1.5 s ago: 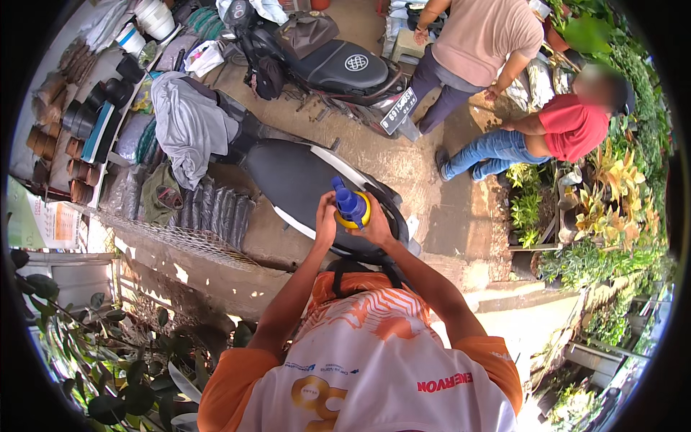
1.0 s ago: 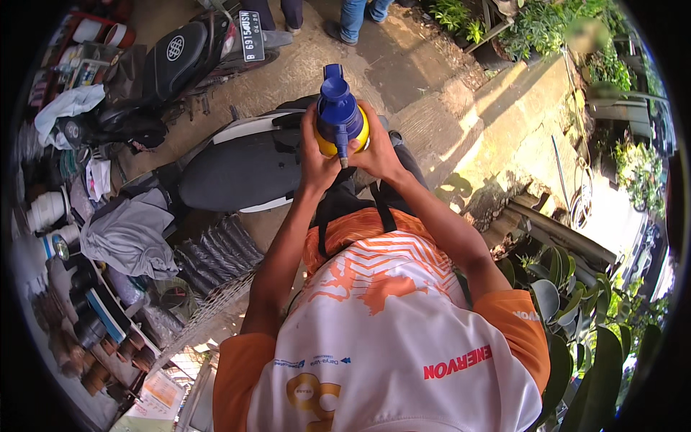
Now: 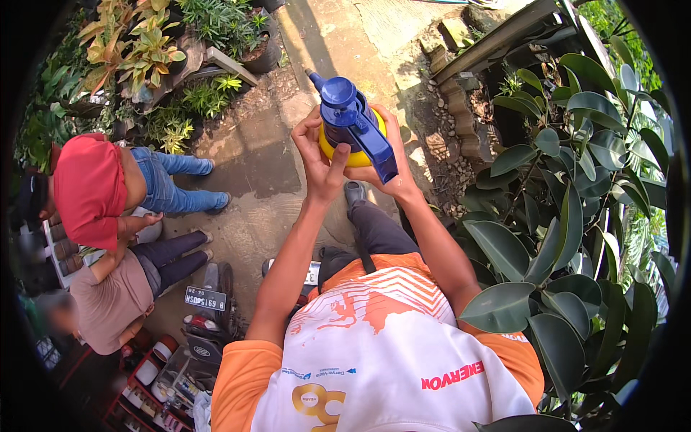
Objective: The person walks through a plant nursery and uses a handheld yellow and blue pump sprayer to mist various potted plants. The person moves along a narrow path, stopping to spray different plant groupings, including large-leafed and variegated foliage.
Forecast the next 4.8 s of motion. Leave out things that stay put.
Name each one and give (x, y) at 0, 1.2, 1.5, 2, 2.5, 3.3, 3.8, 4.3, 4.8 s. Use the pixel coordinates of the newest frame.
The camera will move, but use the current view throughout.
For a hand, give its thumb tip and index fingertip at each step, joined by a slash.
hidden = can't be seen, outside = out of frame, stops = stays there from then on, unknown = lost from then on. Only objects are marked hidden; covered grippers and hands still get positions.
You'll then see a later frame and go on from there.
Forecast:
yellow and blue pump sprayer: (348, 127) outside outside outside outside outside outside outside outside
left hand: (346, 145)/(313, 111) outside outside outside outside outside outside outside outside
right hand: (344, 170)/(374, 105) outside outside outside outside outside outside outside outside

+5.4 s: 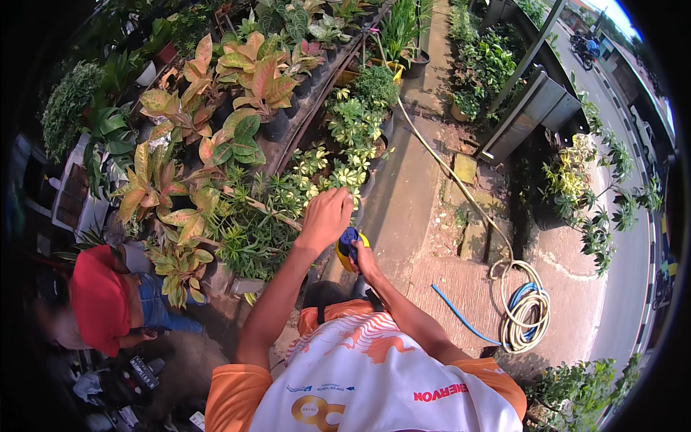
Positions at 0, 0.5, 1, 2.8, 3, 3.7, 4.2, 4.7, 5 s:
yellow and blue pump sprayer: (351, 245) (340, 243) (325, 255) (347, 238) (366, 213) (418, 145) (409, 95) (408, 83) (420, 78)
left hand: (349, 200)/(343, 204) (346, 208)/(340, 213) (329, 215)/(326, 219) (359, 202)/(355, 207) (376, 179)/(371, 185) (420, 122)/(415, 129) (409, 53)/(406, 61) (410, 61)/(408, 67) (419, 61)/(417, 66)
right hand: (355, 241)/(353, 261) (351, 222)/(341, 242) (340, 232)/(331, 256) (354, 228)/(347, 241) (371, 204)/(364, 217) (415, 144)/(411, 159) (406, 111)/(406, 121) (406, 82)/(404, 89) (418, 75)/(416, 81)

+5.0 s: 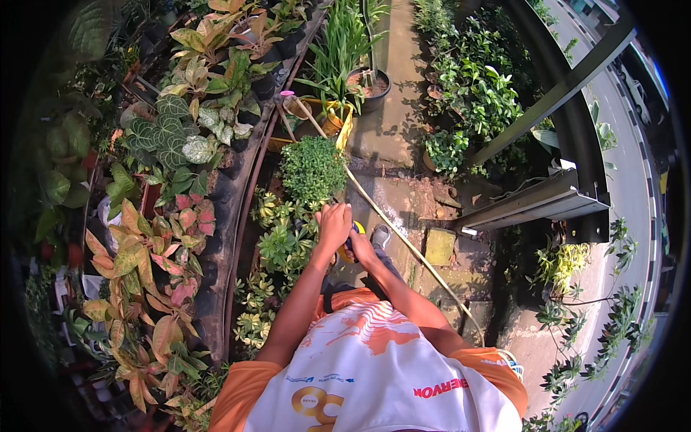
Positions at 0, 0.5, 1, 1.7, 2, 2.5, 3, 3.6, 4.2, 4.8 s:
yellow and blue pump sprayer: (350, 244) (417, 189) (446, 161) (448, 87) (453, 67) (461, 49) (457, 45) (444, 26) (437, 9) outside
left hand: (348, 209)/(346, 215) (440, 157)/(434, 161) (474, 141)/(470, 143) (471, 69)/(465, 73) (476, 48)/(471, 53) (479, 39)/(475, 42) (472, 38)/(467, 40) (461, 22)/(456, 23) (450, 3)/(446, 5) outside
right hand: (349, 230)/(346, 246) (431, 170)/(414, 180) (462, 150)/(448, 148) (457, 87)/(446, 89) (461, 73)/(451, 75) (471, 50)/(462, 51) (466, 46)/(456, 46) (455, 29)/(446, 30) (445, 8)/(436, 10) outside

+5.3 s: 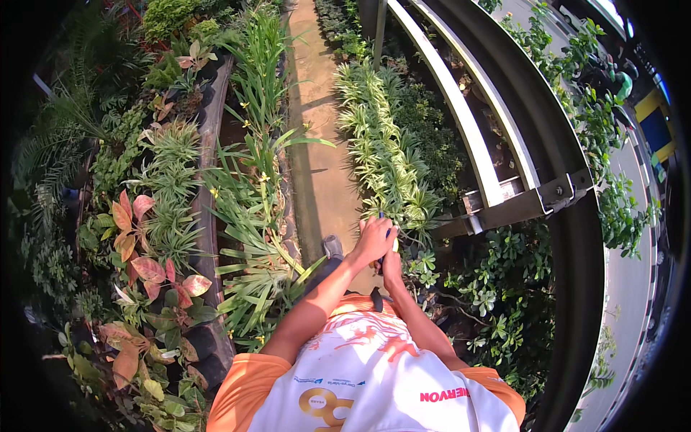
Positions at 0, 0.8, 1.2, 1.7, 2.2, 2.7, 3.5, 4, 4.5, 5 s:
yellow and blue pump sprayer: (379, 261) (352, 84) (345, 57) (336, 12) (327, 3) outside outside outside outside outside
left hand: (396, 228)/(389, 231) (374, 43)/(370, 49) (361, 35)/(358, 40) outside outside outside outside outside outside outside
right hand: (389, 240)/(375, 257) (363, 90)/(356, 97) (359, 51)/(348, 58) (348, 14)/(340, 20) outside/(329, 2) outside outside outside outside (233, 1)/outside

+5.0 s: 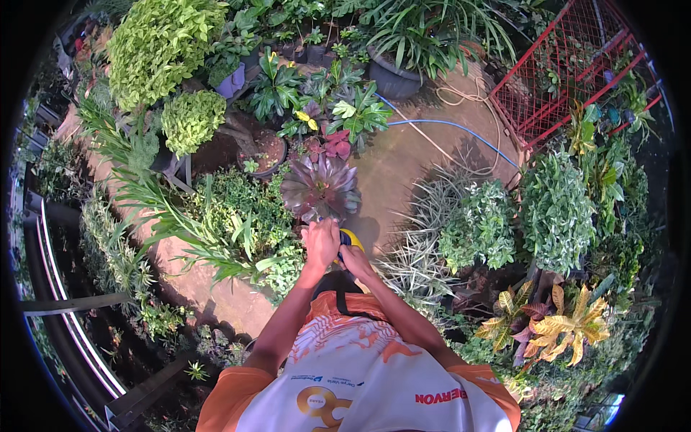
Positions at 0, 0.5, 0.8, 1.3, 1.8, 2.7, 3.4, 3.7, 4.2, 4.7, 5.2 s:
yellow and blue pump sprayer: (344, 245) (365, 212) (372, 194) (389, 159) (385, 151) (373, 121) (367, 117) (366, 117) (365, 120) (368, 115) (367, 122)
left hand: (335, 222)/(332, 228) (365, 177)/(360, 184) (372, 158)/(368, 164) (384, 127)/(379, 136) (375, 121)/(372, 129) (362, 84)/(360, 93) (357, 90)/(354, 96) (357, 91)/(353, 97) (352, 86)/(351, 100) (352, 69)/(353, 83) (355, 89)/(353, 101)
right hand: (340, 244)/(338, 259) (363, 196)/(355, 212) (370, 175)/(361, 190) (383, 144)/(378, 156) (376, 135)/(370, 146) (364, 113)/(365, 124) (362, 107)/(362, 119) (360, 108)/(359, 120) (358, 111)/(360, 122) (361, 116)/(362, 124) (359, 108)/(359, 122)

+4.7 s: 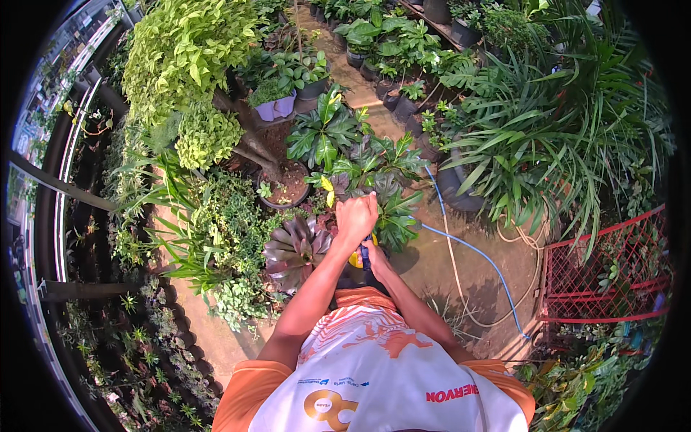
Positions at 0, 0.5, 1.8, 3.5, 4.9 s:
yellow and blue pump sprayer: (362, 254) (361, 256) (371, 264) (373, 272) (377, 257)
left hand: (374, 195)/(367, 211) (373, 213)/(364, 222) (385, 230)/(375, 237) (392, 240)/(383, 244) (401, 207)/(392, 216)
right hand: (363, 241)/(358, 250) (366, 233)/(356, 246) (377, 247)/(367, 260) stops

